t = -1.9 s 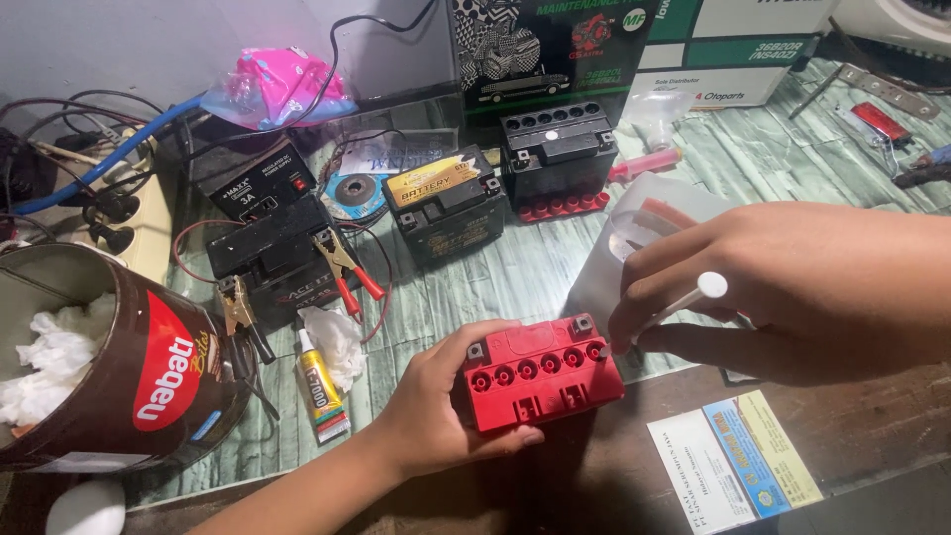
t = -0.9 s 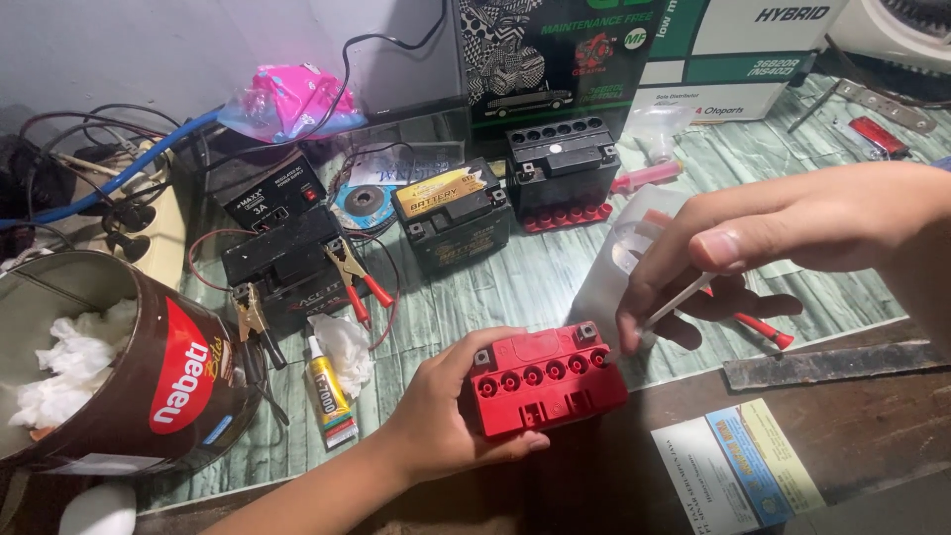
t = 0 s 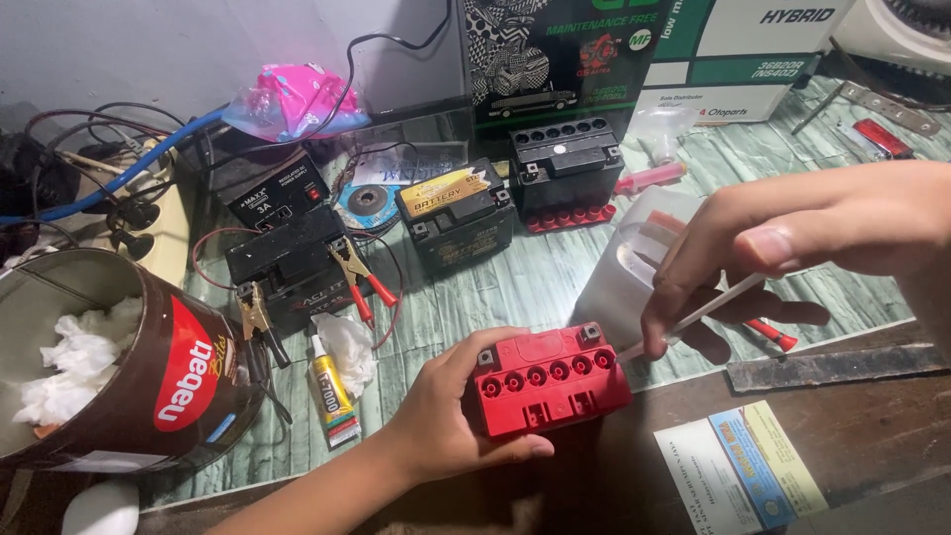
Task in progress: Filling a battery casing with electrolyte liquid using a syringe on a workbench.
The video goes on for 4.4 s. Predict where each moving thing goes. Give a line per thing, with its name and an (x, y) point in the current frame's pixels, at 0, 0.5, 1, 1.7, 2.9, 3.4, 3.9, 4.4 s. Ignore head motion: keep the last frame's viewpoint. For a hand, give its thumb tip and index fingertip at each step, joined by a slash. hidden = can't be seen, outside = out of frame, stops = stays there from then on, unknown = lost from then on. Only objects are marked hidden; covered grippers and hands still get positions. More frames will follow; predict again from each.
red-topped battery casing: (551, 383) (549, 383) (560, 401) (566, 411) (559, 400) (557, 396) (560, 403) (562, 406)
slim syringe with white plunger: (676, 327) (679, 309) (773, 401) (755, 453) (710, 412) (701, 400) (713, 420) (717, 431)
left hand: (545, 454)/(524, 339) (542, 446)/(521, 336) (550, 452)/(529, 352) (551, 465)/(533, 366) (550, 454)/(529, 352) (549, 448)/(528, 346) (549, 455)/(529, 354) (551, 461)/(530, 357)
right hand: (744, 251)/(664, 322) (700, 328)/(637, 316) (748, 412)/(712, 372) (743, 471)/(722, 421) (689, 417)/(661, 367) (673, 406)/(643, 346) (670, 408)/(648, 363) (697, 437)/(665, 393)

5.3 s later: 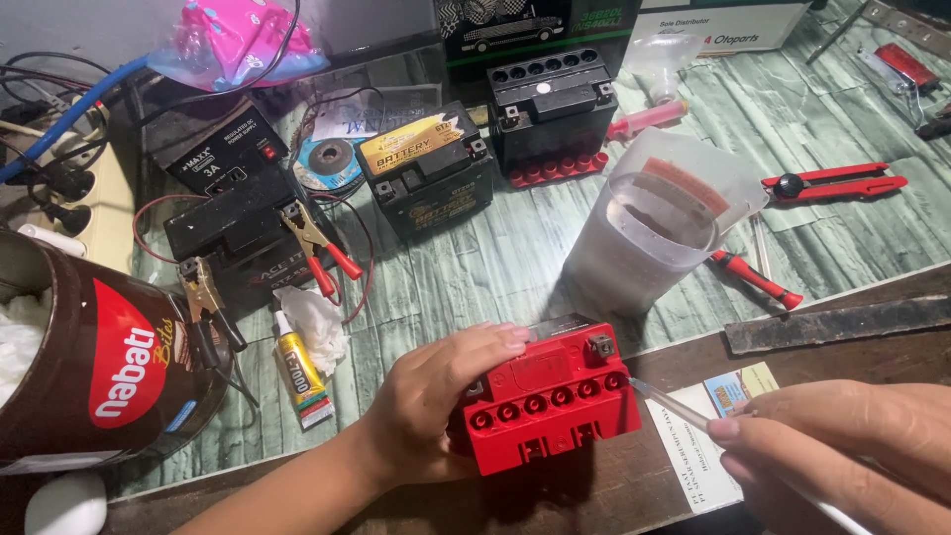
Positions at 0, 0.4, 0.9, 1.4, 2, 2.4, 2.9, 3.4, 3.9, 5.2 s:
slim syringe with white plunger: (750, 450) (746, 444) (748, 447) (735, 469) (720, 480) (748, 476) (814, 465) (802, 475) (791, 464) (688, 429)
right hand: (731, 449)/(708, 419) (739, 450)/(712, 417) (741, 451)/(717, 421) (853, 530)/(725, 504) outside/(715, 521) outside/(744, 510) (867, 506)/(805, 507) (843, 526)/(804, 519) (934, 493)/(787, 504) (851, 509)/(680, 457)

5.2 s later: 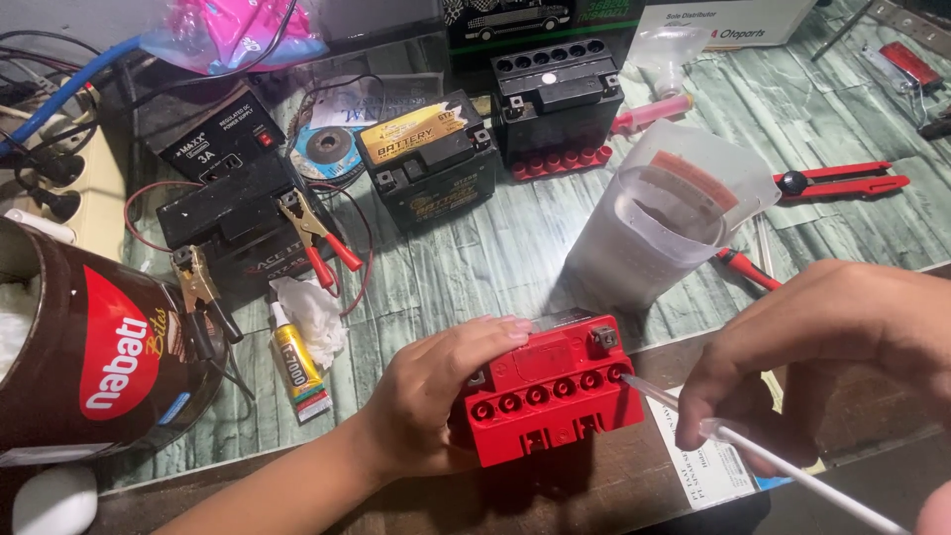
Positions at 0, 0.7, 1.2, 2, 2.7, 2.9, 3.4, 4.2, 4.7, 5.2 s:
red-topped battery casing: (551, 389) (551, 389) (546, 380) (533, 354) stops
slim syringe with white plunger: (710, 428) (717, 428) (704, 378) (784, 253) (765, 281) (755, 285) (685, 297) (651, 310) (645, 307) (665, 298)
left hand: (533, 441)/(514, 340) (532, 440)/(514, 340) (530, 431)/(511, 327) (521, 423)/(499, 303) stops
right hand: (916, 519)/(693, 455) (877, 518)/(707, 461) (821, 416)/(679, 403) (928, 148)/(752, 280) (906, 186)/(737, 307) (915, 213)/(730, 309) (785, 246)/(663, 315) (685, 308)/(631, 339) (668, 314)/(649, 344) (693, 286)/(664, 317)

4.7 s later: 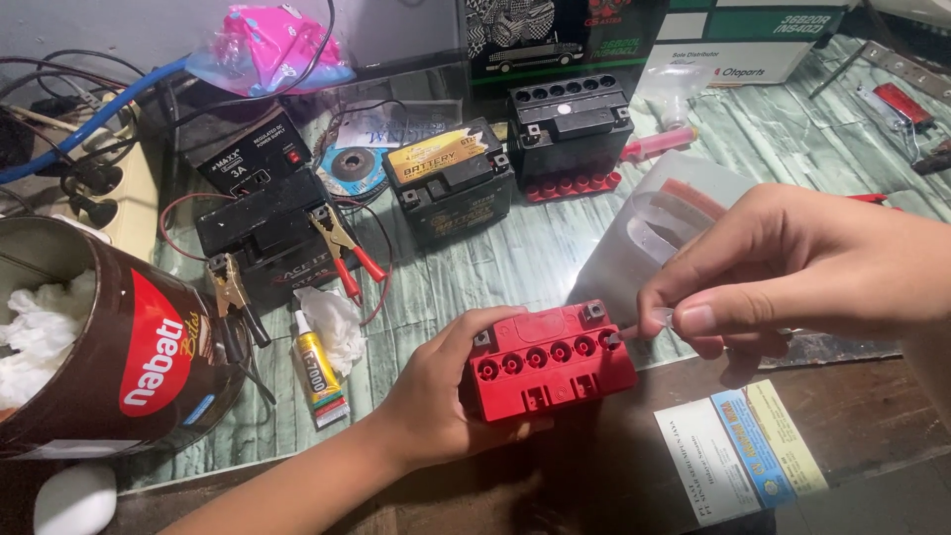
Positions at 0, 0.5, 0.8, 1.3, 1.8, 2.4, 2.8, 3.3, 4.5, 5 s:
slim syringe with white plunger: (658, 320) (678, 311) (842, 151) (741, 187) (706, 203) (712, 190) (731, 188) (741, 187) (742, 172) (760, 182)
left hand: (539, 431)/(519, 315) (540, 432)/(520, 316) (544, 432)/(523, 316) (552, 433)/(528, 316) (552, 431)/(525, 315) (547, 429)/(524, 315) (553, 387)/(540, 298) (717, 208)/(734, 173) (742, 186)/(701, 186) (738, 209)/(709, 194)
right hand: (681, 326)/(662, 355) (705, 300)/(677, 329) (856, 205)/(914, 178) (753, 176)/(737, 189) (745, 184)/(719, 184) (752, 160)/(733, 159) (768, 165)/(784, 163) (746, 169)/(763, 168) (799, 64)/(800, 122) (822, 47)/(838, 76)

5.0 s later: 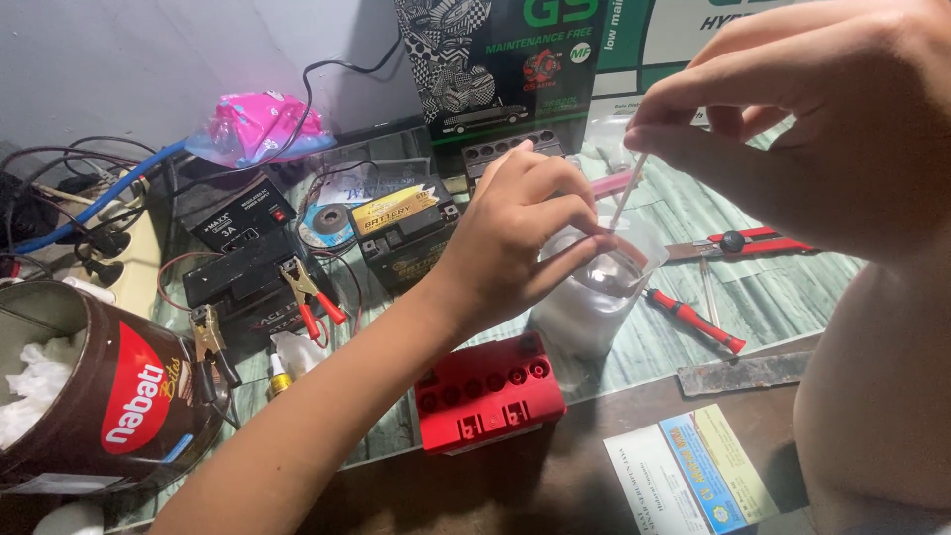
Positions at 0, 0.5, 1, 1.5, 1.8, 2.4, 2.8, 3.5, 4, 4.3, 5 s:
slim syringe with white plunger: (612, 226) (608, 223) (600, 227) (609, 257) (617, 277) (665, 306) (722, 339) (699, 334) (730, 290) (629, 306) (545, 336)
left hand: (613, 248)/(588, 237) (603, 246)/(586, 235) (603, 252)/(587, 237) (609, 276)/(594, 254) (605, 300)/(602, 260) (462, 439)/(457, 330) (491, 469)/(457, 345) (488, 458)/(462, 354) (480, 462)/(458, 353) stops
right hand: (621, 123)/(638, 143) (623, 122)/(637, 132) (656, 126)/(616, 131) (621, 220)/(620, 271) (662, 313)/(580, 265) (762, 392)/(604, 292) (813, 385)/(701, 352) (826, 514)/(687, 333) (818, 257)/(769, 300) (689, 226)/(651, 341) (575, 276)/(581, 364)

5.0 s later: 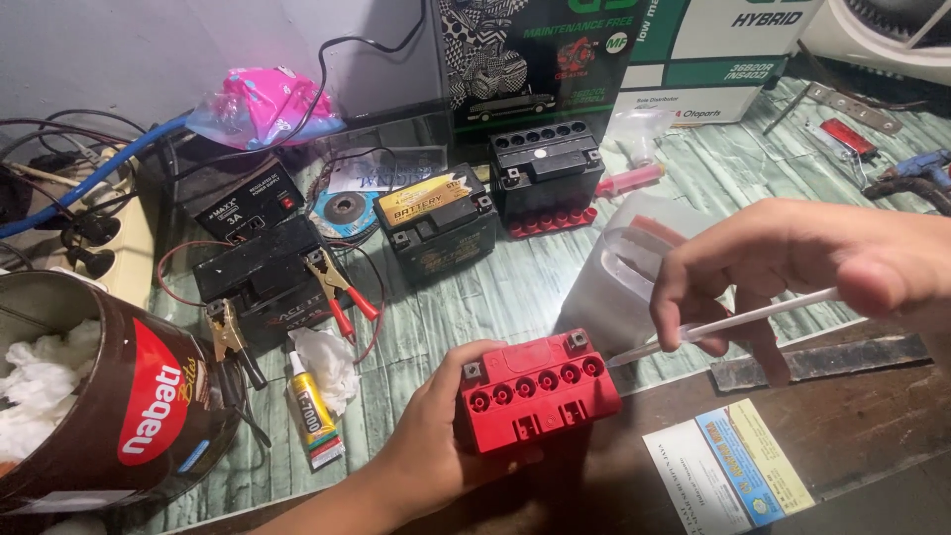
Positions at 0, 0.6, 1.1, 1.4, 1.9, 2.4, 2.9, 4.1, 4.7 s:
slim syringe with white plunger: (687, 336) (640, 330) (646, 337) (646, 336) (643, 340) (645, 337) (644, 342) (637, 338) (639, 351)
right hand: (858, 274)/(681, 363) (698, 282)/(633, 361) (708, 326)/(632, 367) (693, 255)/(640, 361) (677, 305)/(631, 359) (689, 280)/(633, 362) (686, 320)/(633, 362) (659, 324)/(642, 358) (661, 340)/(633, 369)

